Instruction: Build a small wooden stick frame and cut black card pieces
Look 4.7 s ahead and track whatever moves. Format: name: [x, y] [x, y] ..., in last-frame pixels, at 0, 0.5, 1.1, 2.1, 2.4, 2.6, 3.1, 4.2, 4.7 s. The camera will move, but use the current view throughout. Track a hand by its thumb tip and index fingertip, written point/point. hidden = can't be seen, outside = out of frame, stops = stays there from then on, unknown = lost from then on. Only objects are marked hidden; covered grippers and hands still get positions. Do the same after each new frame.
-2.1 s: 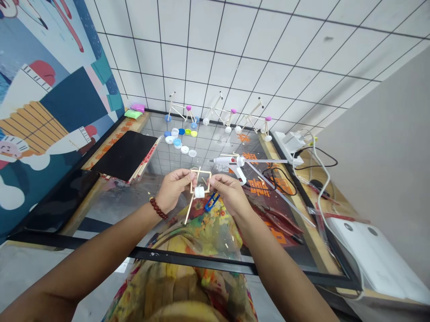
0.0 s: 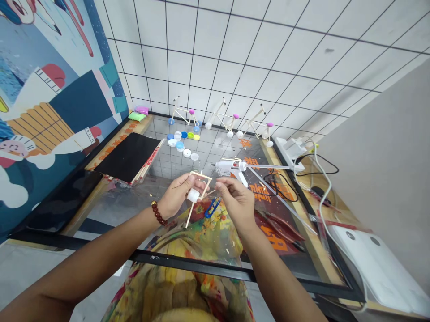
wooden stick frame with white cap: [200, 186] [200, 190] [200, 194] [202, 191] [204, 189] [203, 187] [204, 193] [203, 181] [189, 168]
left hand: [198, 176]/[206, 179] [198, 177]/[207, 186] [202, 184]/[201, 189] [204, 185]/[204, 185] [201, 182]/[202, 182] [199, 180]/[200, 180] [198, 182]/[199, 189] [200, 181]/[199, 177] [186, 172]/[184, 168]
right hand: [215, 184]/[213, 180] [214, 185]/[210, 184] [206, 191]/[204, 187] [210, 188]/[207, 179] [208, 189]/[210, 175] [209, 186]/[207, 183] [211, 185]/[207, 187] [210, 180]/[209, 175] [206, 185]/[207, 179]

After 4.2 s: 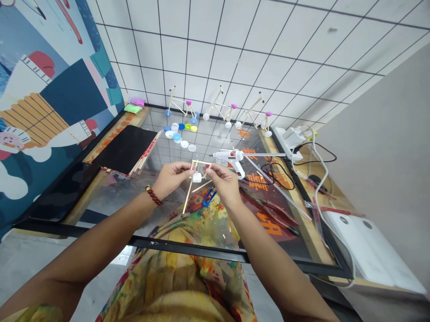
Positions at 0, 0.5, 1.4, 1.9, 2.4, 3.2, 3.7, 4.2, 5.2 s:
wooden stick frame with white cap: [200, 171] [186, 159] [197, 180] [197, 184] [198, 183] [195, 172] [205, 170] [200, 171] [184, 154]
left hand: [196, 170]/[196, 167] [184, 162]/[182, 159] [200, 175]/[199, 183] [199, 177]/[203, 177] [199, 176]/[203, 176] [191, 164]/[190, 161] [196, 169]/[190, 153] [194, 164]/[198, 169] [182, 163]/[181, 147]
right hand: [206, 170]/[206, 165] [203, 174]/[204, 169] [204, 176]/[203, 169] [203, 178]/[199, 177] [204, 177]/[197, 178] [205, 175]/[202, 172] [205, 173]/[204, 174] [203, 176]/[198, 168] [189, 160]/[191, 164]

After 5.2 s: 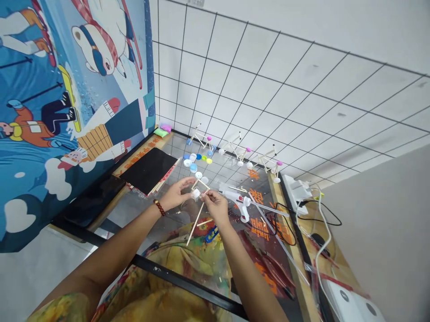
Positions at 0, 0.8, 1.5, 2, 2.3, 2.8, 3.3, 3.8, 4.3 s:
wooden stick frame with white cap: [200, 188] [200, 191] [197, 192] [197, 191] [196, 192] [189, 189] stops
left hand: [196, 196]/[197, 180] [197, 198]/[198, 184] [198, 200]/[198, 185] [203, 199]/[196, 194] [195, 198]/[196, 184] [189, 192]/[190, 180] [184, 181]/[184, 183] [205, 211]/[196, 212] [205, 225]/[202, 227]
right hand: [203, 194]/[203, 197] [201, 198]/[201, 200] [206, 195]/[203, 196] [213, 192]/[207, 191] [209, 195]/[206, 193] [223, 212]/[219, 209] [247, 210]/[243, 212] [209, 232]/[211, 236] [211, 234]/[213, 236]

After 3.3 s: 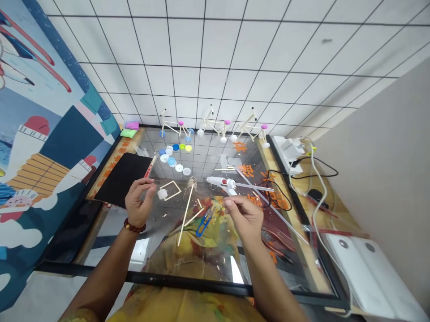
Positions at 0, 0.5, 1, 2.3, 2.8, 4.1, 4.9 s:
medium wooden stick with greenish tip: [193, 217] [193, 217] [199, 217] [203, 218] [202, 215] [193, 210] [188, 227]
left hand: [154, 188]/[156, 190] [189, 209]/[181, 212] [193, 222]/[191, 225] [205, 226]/[201, 228] [196, 214]/[191, 226] [182, 204]/[184, 201] [215, 170]/[213, 170]
right hand: [226, 201]/[223, 203] [197, 230]/[201, 231] [201, 229]/[204, 230] [203, 214]/[202, 214] [210, 212]/[208, 211] [204, 218]/[203, 221] [194, 232]/[193, 231]

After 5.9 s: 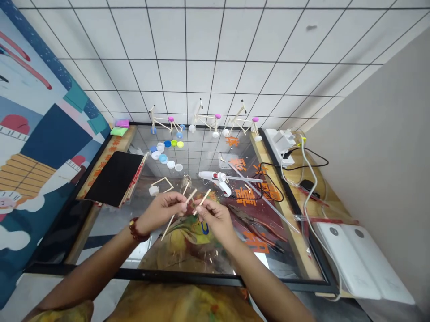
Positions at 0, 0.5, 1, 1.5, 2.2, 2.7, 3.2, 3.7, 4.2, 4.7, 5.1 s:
medium wooden stick with greenish tip: [202, 200] [194, 202] [188, 212] [188, 207] [189, 215] [194, 212] [196, 233] stops
short wooden stick: [190, 197] [184, 205] [181, 219] [178, 218] [181, 223] [185, 217] [189, 215] [186, 228] [186, 229] [184, 221] [195, 199]
left hand: [187, 201]/[186, 201] [186, 216]/[183, 212] [184, 232]/[187, 227] [184, 229]/[182, 222] [182, 237]/[189, 229] [184, 233]/[189, 219] [181, 225]/[187, 222] [172, 214]/[175, 211] [177, 219]/[171, 214] [169, 219]/[169, 219] [173, 217]/[176, 203]
right hand: [198, 207]/[195, 203] [181, 211]/[187, 211] [179, 221]/[180, 217] [182, 213]/[183, 208] [186, 214]/[186, 208] [193, 211]/[196, 207] [192, 209]/[195, 203] [185, 220]/[188, 214] [200, 211]/[199, 212] [189, 222]/[185, 225] [192, 215]/[192, 217]

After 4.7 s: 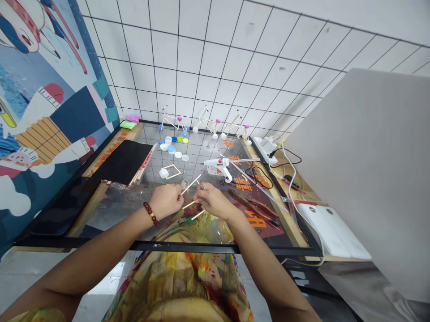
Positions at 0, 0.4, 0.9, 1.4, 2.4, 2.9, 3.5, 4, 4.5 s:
long wooden stick: [184, 191] [188, 184] [196, 190] [182, 182] [175, 187] [176, 187] [176, 187] [177, 193] [177, 192]
short wooden stick: [189, 205] [199, 187] [206, 184] [193, 201] stops
red-handled pliers: [255, 207] [255, 207] [255, 207] [255, 207] [248, 205] [201, 195] [195, 194] [200, 198] [200, 198]
left hand: [179, 196]/[178, 197] [185, 190]/[188, 180] [197, 195]/[196, 193] [189, 182]/[190, 184] [180, 176]/[185, 176] [183, 178]/[185, 183] [185, 180]/[186, 187] [187, 182]/[185, 190] [188, 182]/[186, 191]
right hand: [198, 199]/[194, 202] [202, 190]/[202, 192] [205, 183]/[206, 184] [209, 186]/[211, 188] [254, 213]/[260, 224] [206, 208]/[204, 206] [200, 208]/[202, 210] [203, 208]/[209, 212] [202, 208]/[210, 212]

